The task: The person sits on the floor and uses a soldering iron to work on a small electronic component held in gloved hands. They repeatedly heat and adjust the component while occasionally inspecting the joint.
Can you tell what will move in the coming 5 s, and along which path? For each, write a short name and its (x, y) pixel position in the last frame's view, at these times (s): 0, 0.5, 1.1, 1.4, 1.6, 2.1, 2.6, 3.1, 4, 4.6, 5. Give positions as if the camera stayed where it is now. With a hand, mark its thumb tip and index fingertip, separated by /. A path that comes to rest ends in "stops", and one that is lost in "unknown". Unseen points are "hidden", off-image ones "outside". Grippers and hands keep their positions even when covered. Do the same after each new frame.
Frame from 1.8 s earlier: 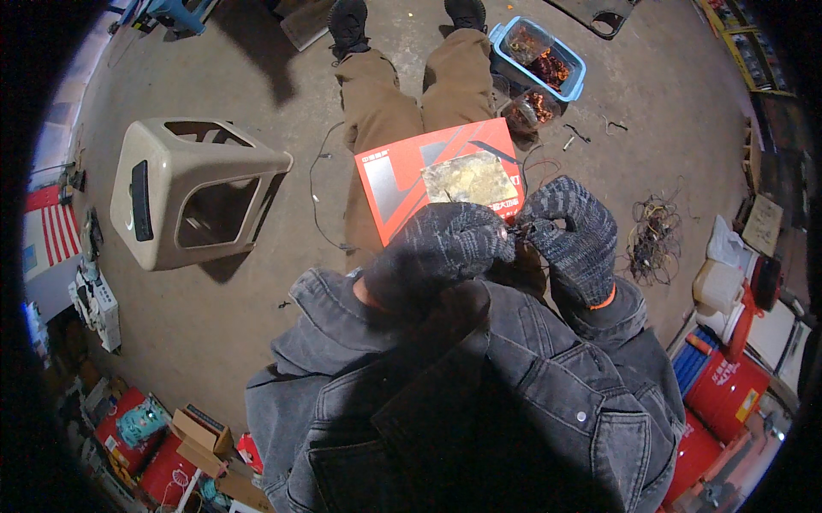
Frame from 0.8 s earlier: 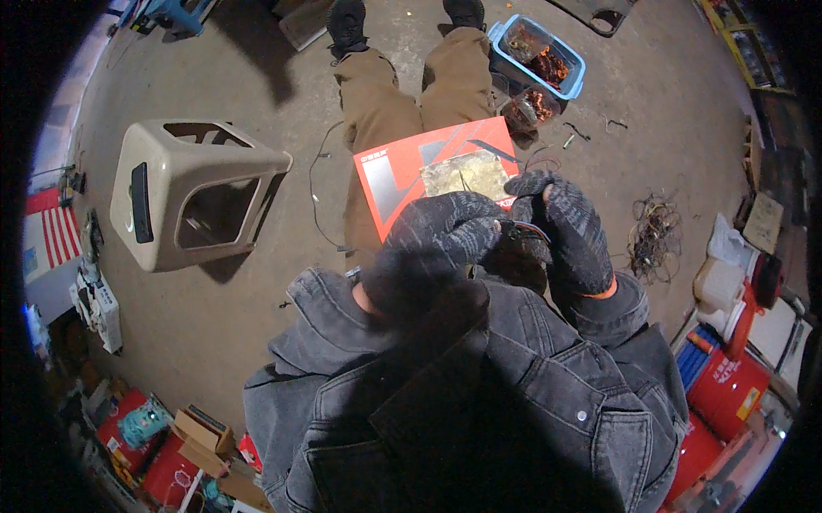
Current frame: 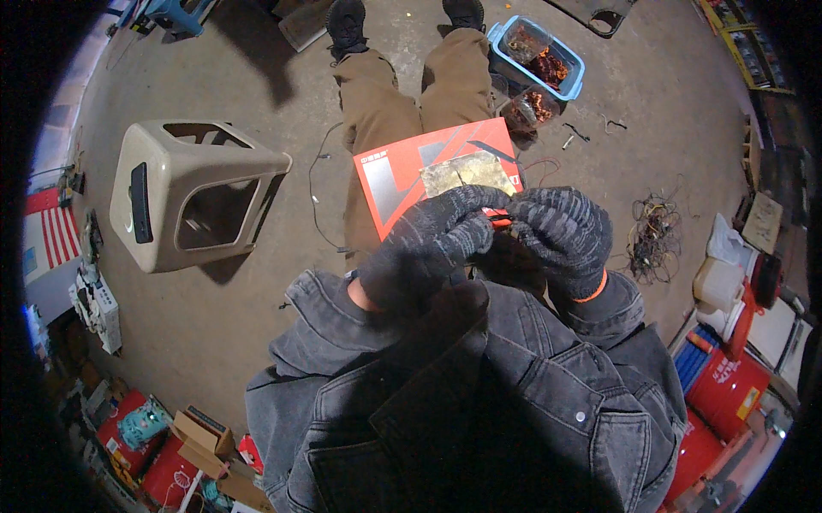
black-taped wiring harness with connectors: (501, 218) (502, 219) (493, 224) (502, 222) (502, 219) (506, 217) (483, 213) (505, 221) (499, 223) (504, 225) (481, 221)
left hand: (477, 247)/(488, 227) (480, 241)/(490, 212) (471, 247)/(490, 224) (466, 249)/(484, 222) (465, 244)/(477, 222) (467, 242)/(474, 224) (467, 237)/(484, 211) (464, 244)/(481, 223) (468, 242)/(482, 229) (461, 246)/(478, 229) (460, 240)/(472, 217)
right hand: (516, 228)/(510, 204) (515, 228)/(501, 212) (513, 233)/(503, 210) (517, 215)/(522, 199) (521, 200)/(518, 198) (530, 196)/(535, 176) (506, 232)/(493, 218) (515, 236)/(511, 203) (515, 207)/(513, 196) (531, 187)/(524, 167) (502, 232)/(491, 208)

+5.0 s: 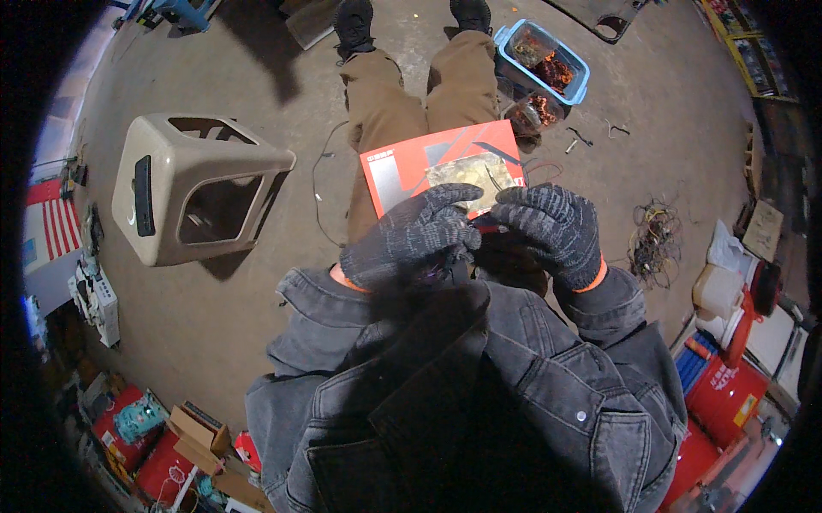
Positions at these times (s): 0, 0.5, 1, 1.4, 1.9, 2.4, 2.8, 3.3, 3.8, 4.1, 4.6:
black-taped wiring harness with connectors: (485, 222) (501, 243) (498, 245) (510, 242) (514, 230) (509, 241) (515, 238) (519, 258) (517, 230) (508, 234) (499, 229)
left hand: (464, 239)/(477, 218) (447, 276)/(471, 276) (457, 270)/(478, 247) (478, 281)/(495, 261) (467, 266)/(480, 256) (470, 271)/(497, 248) (467, 260)/(491, 242) (470, 255)/(495, 238) (466, 262)/(482, 239) (476, 256)/(494, 229) (472, 263)/(489, 245)
right hand: (506, 233)/(495, 209) (525, 216)/(521, 210) (515, 261)/(497, 242) (506, 273)/(482, 243) (545, 201)/(539, 176) (531, 237)/(534, 221) (512, 228)/(518, 216) (518, 286)/(497, 265) (570, 211)/(568, 193) (530, 250)/(529, 224) (518, 246)/(514, 220)

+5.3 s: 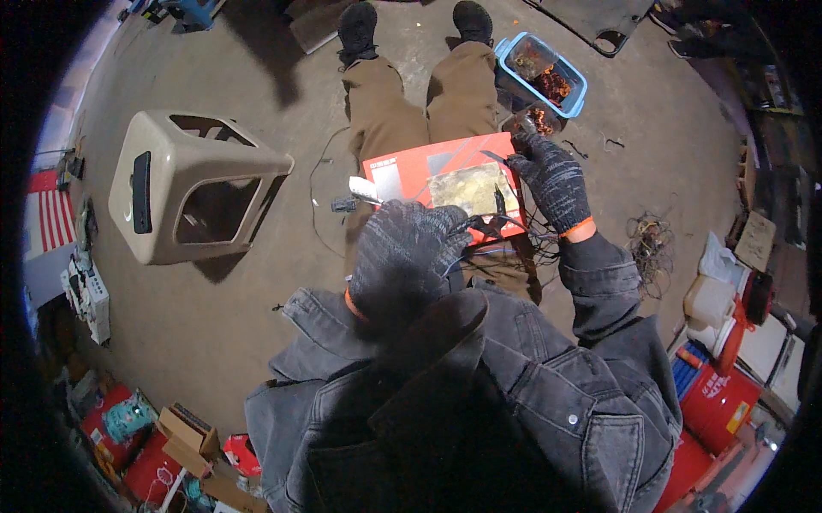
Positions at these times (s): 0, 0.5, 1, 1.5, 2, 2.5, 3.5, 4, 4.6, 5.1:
black-taped wiring harness with connectors: (485, 224) (480, 221) (457, 222) (457, 212) (436, 231) (435, 246) (426, 222) (428, 224) (424, 221) (427, 217)
thin dark knife blade: (498, 158) (502, 158) (493, 196) (468, 189) (435, 217) (433, 217) (431, 218) hidden hidden hidden
left hand: (456, 248)/(460, 226) (451, 243)/(453, 219) (433, 244)/(437, 228) (439, 236)/(449, 210) (423, 246)/(425, 231) (436, 255)/(435, 231) (435, 252)/(433, 230) (444, 256)/(430, 232) (447, 252)/(433, 230) (436, 240)/(427, 230)
right hand: (513, 163)/(519, 143) (515, 168)/(520, 156) (509, 205)/(508, 199) (484, 205)/(482, 202) (469, 227)/(459, 215) (464, 233)/(447, 215) (464, 231)/(448, 215) (467, 235)/(447, 219) (456, 236)/(439, 216) (457, 236)/(441, 219)

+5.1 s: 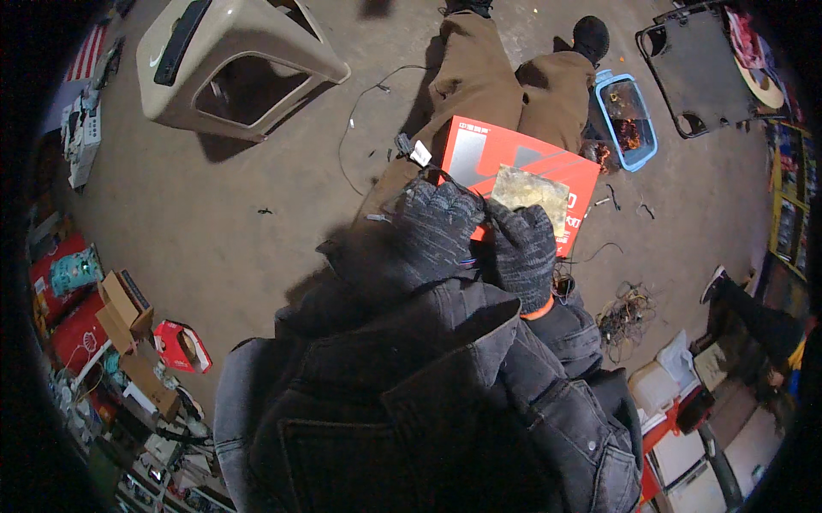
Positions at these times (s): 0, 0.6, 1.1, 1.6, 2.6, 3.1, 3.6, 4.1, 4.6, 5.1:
black-taped wiring harness with connectors: (471, 195) (469, 193) (475, 196) (480, 207) (434, 196) (475, 225) (477, 222) (486, 240) (507, 255) (518, 257)
thin dark knife blade: hidden hidden (492, 212) (522, 200) (529, 194) stops
left hand: (469, 222)/(465, 208) (471, 223)/(470, 208) (470, 221)/(472, 208) (476, 223)/(475, 215) (442, 203)/(437, 187) (358, 227)/(347, 212) (383, 234)/(388, 200) (468, 273)/(485, 259) (464, 251)/(482, 229) (483, 269)/(490, 241)
right hand: (496, 230)/(491, 207) (492, 233)/(488, 205) (496, 233)/(493, 208) (519, 231)/(521, 207) (466, 229)/(467, 199) (510, 273)/(504, 246) (518, 262)/(508, 250) (513, 283)/(506, 255) (521, 288)/(506, 266) (536, 279)/(535, 271)

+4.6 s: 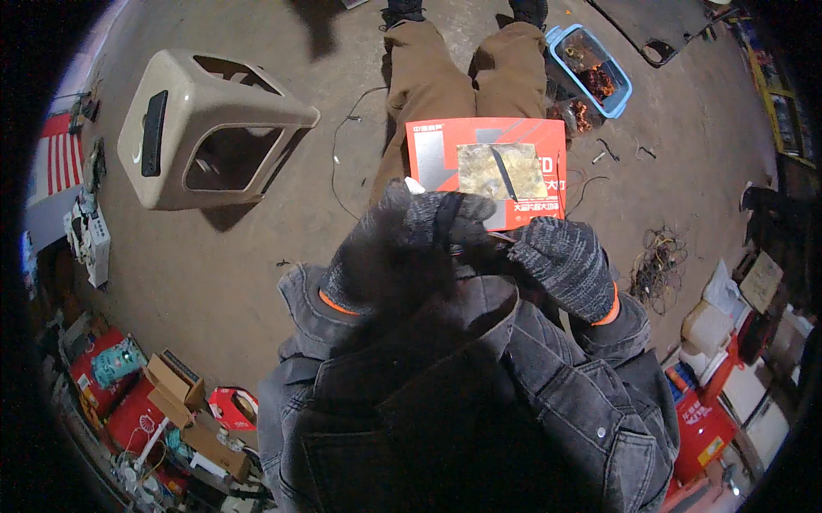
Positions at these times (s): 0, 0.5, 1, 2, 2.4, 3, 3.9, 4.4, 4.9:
black-taped wiring harness with connectors: (495, 237) (505, 236) (504, 218) (497, 214) (489, 220) (463, 233) (485, 227) stops
left hand: (447, 246)/(462, 220) (469, 257)/(464, 228) (471, 235)/(493, 202) (468, 244)/(474, 225) (482, 244)/(492, 218) (454, 217)/(451, 193) (466, 257)/(480, 232) (457, 252)/(460, 234) (455, 284)/(465, 265)
right hand: (523, 265)/(499, 248) (533, 252)/(531, 244) (523, 239)/(516, 219) (515, 228)/(511, 215) (516, 230)/(509, 211) (497, 254)/(485, 233) (531, 225)/(526, 226) (504, 260)/(502, 253) (513, 240)/(509, 223)

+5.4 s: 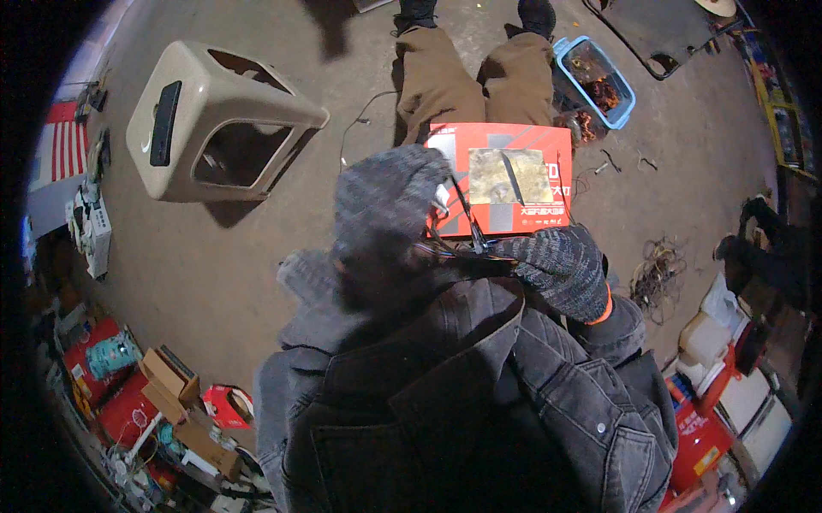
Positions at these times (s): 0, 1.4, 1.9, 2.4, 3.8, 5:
black-taped wiring harness with connectors: (483, 250) (484, 239) (487, 235) (476, 233) (493, 232) (466, 242)
left hand: (464, 242)/(446, 179) (444, 218)/(441, 202) (482, 259)/(493, 248) (458, 273)/(468, 263) (410, 152)/(396, 96) (444, 291)/(463, 274)
right hand: (516, 261)/(500, 245) (508, 267)/(496, 247) (515, 265)/(501, 240) (506, 253)/(494, 232) (528, 229)/(517, 229) (496, 256)/(486, 235)

